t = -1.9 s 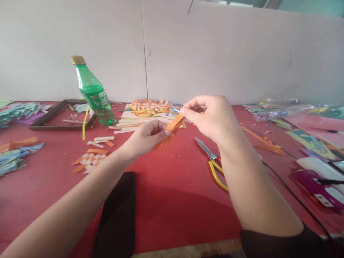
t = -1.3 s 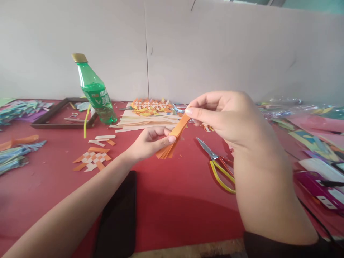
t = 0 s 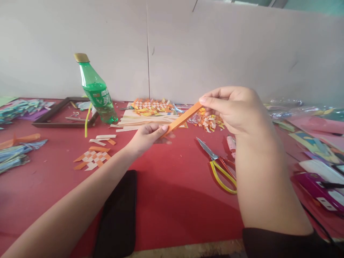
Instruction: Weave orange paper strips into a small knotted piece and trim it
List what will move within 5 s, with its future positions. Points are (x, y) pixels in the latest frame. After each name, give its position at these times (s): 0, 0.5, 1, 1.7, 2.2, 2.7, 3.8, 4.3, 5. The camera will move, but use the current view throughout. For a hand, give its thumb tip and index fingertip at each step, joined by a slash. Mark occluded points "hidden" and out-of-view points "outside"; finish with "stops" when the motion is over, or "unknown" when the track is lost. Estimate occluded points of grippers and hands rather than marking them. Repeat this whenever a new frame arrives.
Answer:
bundle of orange paper strips: (182, 119) (167, 148) (169, 159) (186, 134) (179, 160) (184, 127) (206, 105) (207, 143) (168, 150)
left hand: (168, 125)/(169, 133) (174, 122)/(175, 125) (187, 127)/(187, 135) (192, 136)/(197, 152) (195, 139)/(196, 146) (182, 129)/(184, 150) (179, 126)/(176, 127) (178, 178)/(188, 149) (189, 130)/(175, 128)
right hand: (199, 100)/(201, 101) (180, 120)/(182, 119) (188, 127)/(189, 123) (195, 117)/(197, 114) (197, 114)/(196, 111) (191, 113)/(191, 111) (234, 88)/(235, 86) (226, 101)/(225, 101) (186, 127)/(182, 111)

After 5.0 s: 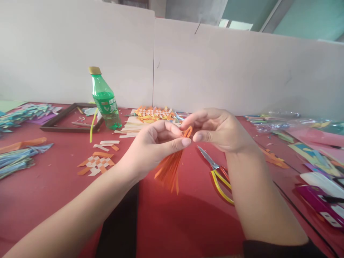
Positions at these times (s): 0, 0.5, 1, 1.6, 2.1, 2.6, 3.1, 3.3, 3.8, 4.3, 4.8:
bundle of orange paper strips: (173, 159) (172, 151) (175, 147) (174, 149) (174, 149) (179, 167) (174, 174) (174, 175) (167, 165) (167, 161) (178, 148)
left hand: (193, 142)/(180, 138) (188, 140)/(174, 133) (184, 132)/(174, 130) (184, 134)/(176, 128) (183, 132)/(173, 133) (186, 132)/(181, 138) (187, 137)/(189, 141) (186, 138)/(188, 143) (185, 140)/(184, 142) (188, 139)/(187, 149) (181, 143)/(191, 151)
right hand: (190, 138)/(186, 124) (182, 128)/(188, 121) (183, 127)/(190, 122) (183, 124)/(190, 121) (178, 120)/(187, 121) (182, 122)/(179, 117) (182, 130)/(182, 127) (186, 131)/(187, 127) (181, 133)/(186, 132) (179, 127)/(185, 130) (189, 120)/(194, 121)

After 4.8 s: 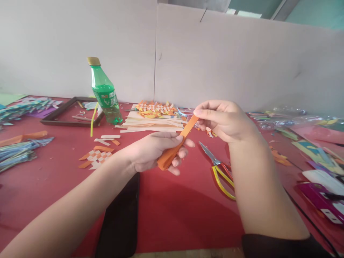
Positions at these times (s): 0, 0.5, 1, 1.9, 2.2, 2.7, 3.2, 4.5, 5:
bundle of orange paper strips: (180, 143) (190, 127) (182, 141) (181, 123) (174, 118) (167, 113) (171, 120) stops
scissors with yellow and red handles: (217, 163) (217, 163) (217, 163) (217, 163) (216, 162) (221, 161) (199, 169) (201, 167) (202, 165)
left hand: (183, 138)/(193, 146) (181, 139)/(187, 147) (176, 136)/(184, 146) (186, 123)/(184, 137) (178, 120)/(178, 133) (171, 117)/(169, 131) (174, 124)/(170, 135) stops
right hand: (192, 113)/(197, 114) (201, 107)/(206, 109) (207, 116)/(209, 113) (200, 123)/(198, 122) (227, 176)/(231, 181) (212, 169)/(217, 169) (215, 181)/(199, 206) (212, 173)/(199, 202) (212, 172)/(201, 200)

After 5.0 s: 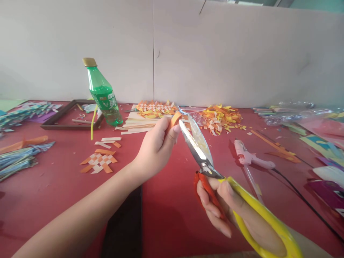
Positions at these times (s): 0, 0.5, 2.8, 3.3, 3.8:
bundle of orange paper strips: (174, 120) (182, 129) (185, 141) stops
left hand: (179, 126)/(172, 139) (181, 135)/(177, 137) (184, 150)/(186, 141) (182, 152)/(186, 139) (193, 157)/(187, 132)
right hand: (220, 177)/(207, 206) (226, 178)/(212, 211) unknown

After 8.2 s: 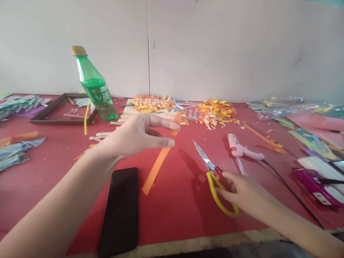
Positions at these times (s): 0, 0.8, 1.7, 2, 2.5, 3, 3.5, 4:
bundle of orange paper strips: (163, 153) (171, 172) (175, 179) (176, 178) (179, 178) (179, 182) (176, 181) (174, 176)
scissors with yellow and red handles: (212, 168) (208, 160) stops
left hand: (174, 142)/(175, 129) (177, 164)/(178, 148) (168, 152)/(158, 150) (167, 151)/(155, 150) (166, 149)/(156, 133) (172, 155)/(174, 153) (173, 155)/(175, 152) (172, 155)/(177, 157)
right hand: (214, 186)/(223, 188) (185, 152)/(191, 153) (174, 162)/(176, 162) (173, 159)/(172, 158) (173, 157)/(168, 159) (173, 159)/(168, 165) (172, 159)/(166, 160) (173, 160)/(169, 160)

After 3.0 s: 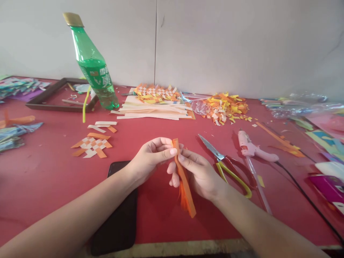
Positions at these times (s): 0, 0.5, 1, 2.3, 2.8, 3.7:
bundle of orange paper strips: (183, 179) (180, 178) (178, 173) (170, 176) (170, 177) (171, 182)
left hand: (178, 149)/(180, 147) (179, 150)/(181, 146) (178, 149)/(182, 152) (183, 150)/(186, 161) (182, 150)/(185, 161) (182, 154)/(185, 165)
right hand: (178, 154)/(172, 160) (177, 153)/(170, 154) (178, 155)/(173, 155) (182, 153)/(183, 147) (185, 151)/(185, 148) (184, 154)/(184, 144)

